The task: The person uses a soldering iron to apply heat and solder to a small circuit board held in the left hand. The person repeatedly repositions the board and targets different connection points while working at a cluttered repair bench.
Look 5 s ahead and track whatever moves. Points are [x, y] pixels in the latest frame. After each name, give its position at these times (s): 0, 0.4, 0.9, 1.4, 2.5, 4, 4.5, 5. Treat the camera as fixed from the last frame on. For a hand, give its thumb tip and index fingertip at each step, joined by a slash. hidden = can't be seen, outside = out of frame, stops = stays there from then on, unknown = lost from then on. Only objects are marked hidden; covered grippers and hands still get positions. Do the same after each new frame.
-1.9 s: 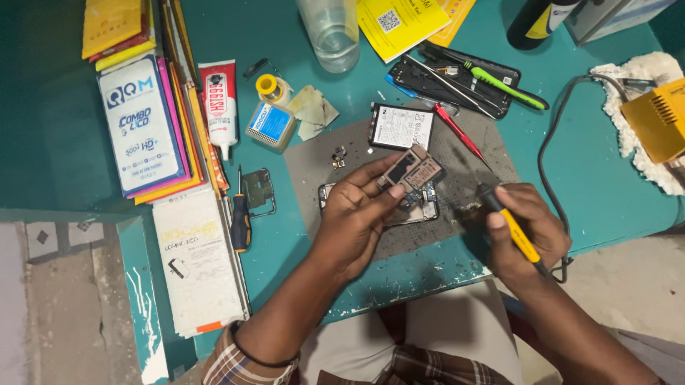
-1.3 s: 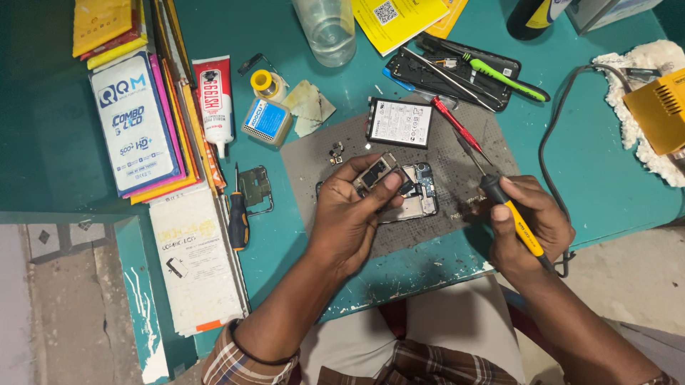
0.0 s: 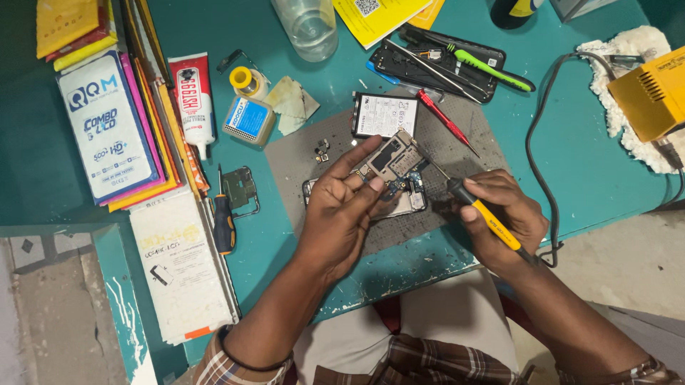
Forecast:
phone circuit board: [393, 160] [391, 161] [392, 162] [395, 162] [394, 163] [369, 172] [373, 176] [375, 169]
yellow and black soldering iron: [476, 206] [475, 204] [473, 204] [460, 216] [454, 220] [490, 201] stops
left hand: [381, 182]/[380, 141] [381, 182]/[378, 138] [381, 182]/[377, 138] [382, 182]/[373, 136] [382, 183]/[373, 137] [376, 176]/[370, 155] [350, 165]/[366, 155] [379, 180]/[378, 152]
right hand: [460, 208]/[468, 186] [462, 203]/[468, 187] [460, 203]/[465, 187] [443, 219]/[449, 198] [436, 220]/[445, 207] [478, 200]/[484, 181] stops

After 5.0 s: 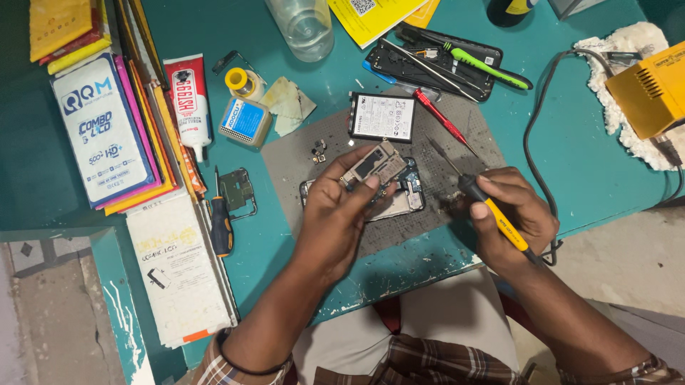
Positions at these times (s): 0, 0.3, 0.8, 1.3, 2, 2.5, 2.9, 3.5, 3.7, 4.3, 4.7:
phone circuit board: [374, 169] [385, 168] [391, 175] [391, 175] [392, 175] [394, 176] [394, 178] [394, 178] [393, 175] [351, 168] [353, 170]
yellow and black soldering iron: [488, 203] [479, 212] [474, 217] [471, 218] [472, 219] [478, 213] [478, 213] [479, 214] [476, 218] [492, 216] [490, 214]
left hand: [377, 180]/[376, 152] [376, 181]/[370, 151] [373, 179]/[374, 178] [373, 179]/[375, 179] [374, 179]/[377, 179] [377, 181]/[378, 183] [376, 182]/[377, 184] [377, 183]/[379, 183] [374, 180]/[375, 183] [349, 163]/[348, 150] [372, 183]/[347, 150]
right hand: [475, 204]/[480, 183] [467, 214]/[472, 191] [457, 214]/[467, 195] [453, 217]/[464, 202] [454, 219]/[465, 205] [462, 214]/[472, 192] [465, 213]/[471, 192] [466, 214]/[472, 194] [463, 217]/[468, 196] [484, 220]/[486, 196] [482, 216]/[484, 193]

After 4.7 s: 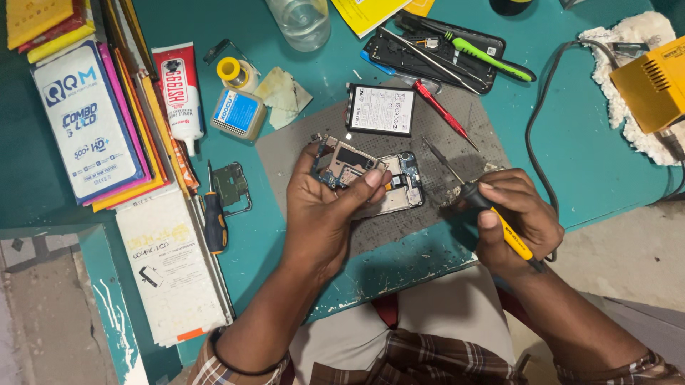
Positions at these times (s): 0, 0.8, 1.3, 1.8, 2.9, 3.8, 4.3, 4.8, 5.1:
phone circuit board: [351, 165] [393, 156] [392, 156] [400, 162] [401, 162] [401, 163] [407, 165] stops
yellow and black soldering iron: [490, 210] [473, 220] [466, 223] [472, 217] [468, 214] [472, 213] [469, 214] [465, 211] [462, 210]
left hand: [371, 177]/[345, 144] [378, 184]/[372, 157] [378, 185]/[372, 158] [388, 194]/[376, 167] [400, 198]/[380, 172] [400, 201]/[380, 174] [405, 201]/[384, 174] stops
right hand: [483, 211]/[484, 188] [462, 222]/[466, 201] [447, 222]/[458, 210] [452, 217]/[464, 199] [450, 213]/[460, 192] [456, 211]/[464, 192] [452, 212]/[461, 193] [449, 210]/[459, 192] [446, 211]/[456, 191]

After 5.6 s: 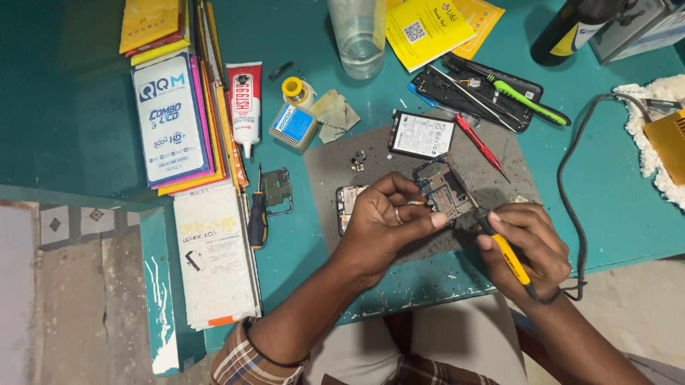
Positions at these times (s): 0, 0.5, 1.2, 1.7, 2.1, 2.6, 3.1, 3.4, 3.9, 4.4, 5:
yellow and black soldering iron: [496, 235] [493, 236] [492, 241] [487, 241] [486, 243] [487, 242] [492, 241] [499, 242] [509, 242] [505, 248] [501, 249]
right hand: [477, 232]/[492, 217] [475, 234]/[488, 216] [475, 239]/[488, 221] [469, 243]/[483, 222] [469, 241]/[483, 222] [471, 240]/[483, 222] [476, 240]/[489, 222] [485, 239]/[497, 222] [495, 240]/[506, 222] [487, 248]/[501, 229] [485, 247]/[498, 230]

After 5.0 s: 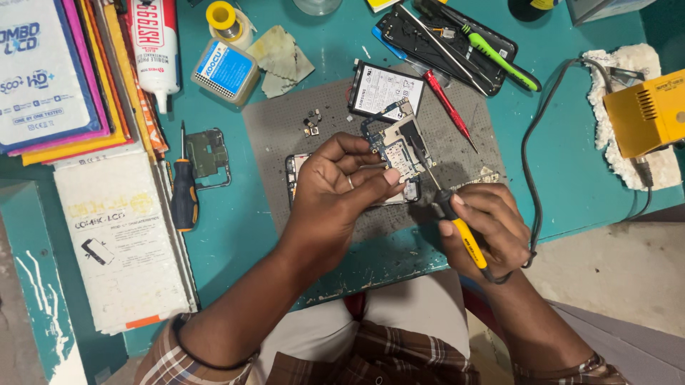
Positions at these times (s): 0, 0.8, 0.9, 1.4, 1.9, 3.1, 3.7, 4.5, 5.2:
phone circuit board: [398, 142] [361, 147] [364, 151] [362, 154] [363, 161] [377, 153] [373, 155] stops
yellow and black soldering iron: [456, 219] [478, 214] [476, 213] [474, 212] [469, 208] [466, 218] [461, 223] [452, 223] [477, 236]
left hand: [391, 179]/[375, 152] [377, 156]/[368, 134] [382, 160]/[369, 135] [375, 156]/[368, 142] [374, 151]/[372, 147] [383, 172]/[375, 148] [382, 171]/[381, 166] [386, 173]/[386, 166] [382, 175]/[378, 168]
right hand: [441, 217]/[455, 199] [467, 218]/[483, 193] [467, 218]/[482, 194] [463, 215]/[475, 192] [458, 210]/[471, 189] [457, 222]/[471, 198] [444, 226]/[460, 202] [434, 220]/[448, 204] [465, 246]/[484, 218]

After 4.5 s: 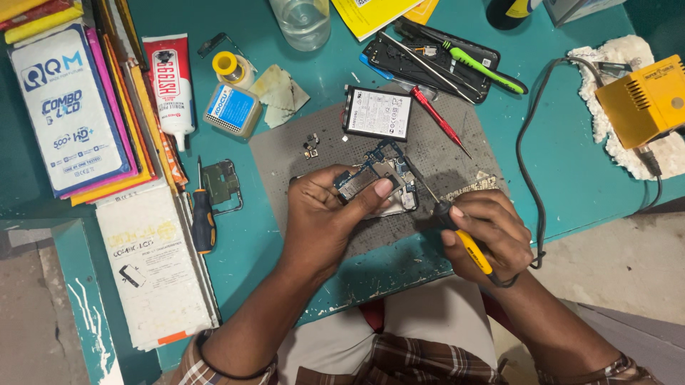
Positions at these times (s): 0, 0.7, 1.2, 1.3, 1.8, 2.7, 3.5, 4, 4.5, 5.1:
phone circuit board: [372, 173] [370, 174] [370, 184] stops
yellow and black soldering iron: [457, 229] [481, 240] [471, 259] stops
left hand: [385, 187]/[385, 180] [381, 189]/[378, 183] [380, 197]/[377, 190] [379, 200]/[379, 189] [382, 201]/[381, 189] stops
right hand: [439, 228]/[451, 211] [470, 251]/[485, 222] [456, 256]/[480, 249] [455, 255]/[476, 251] stops

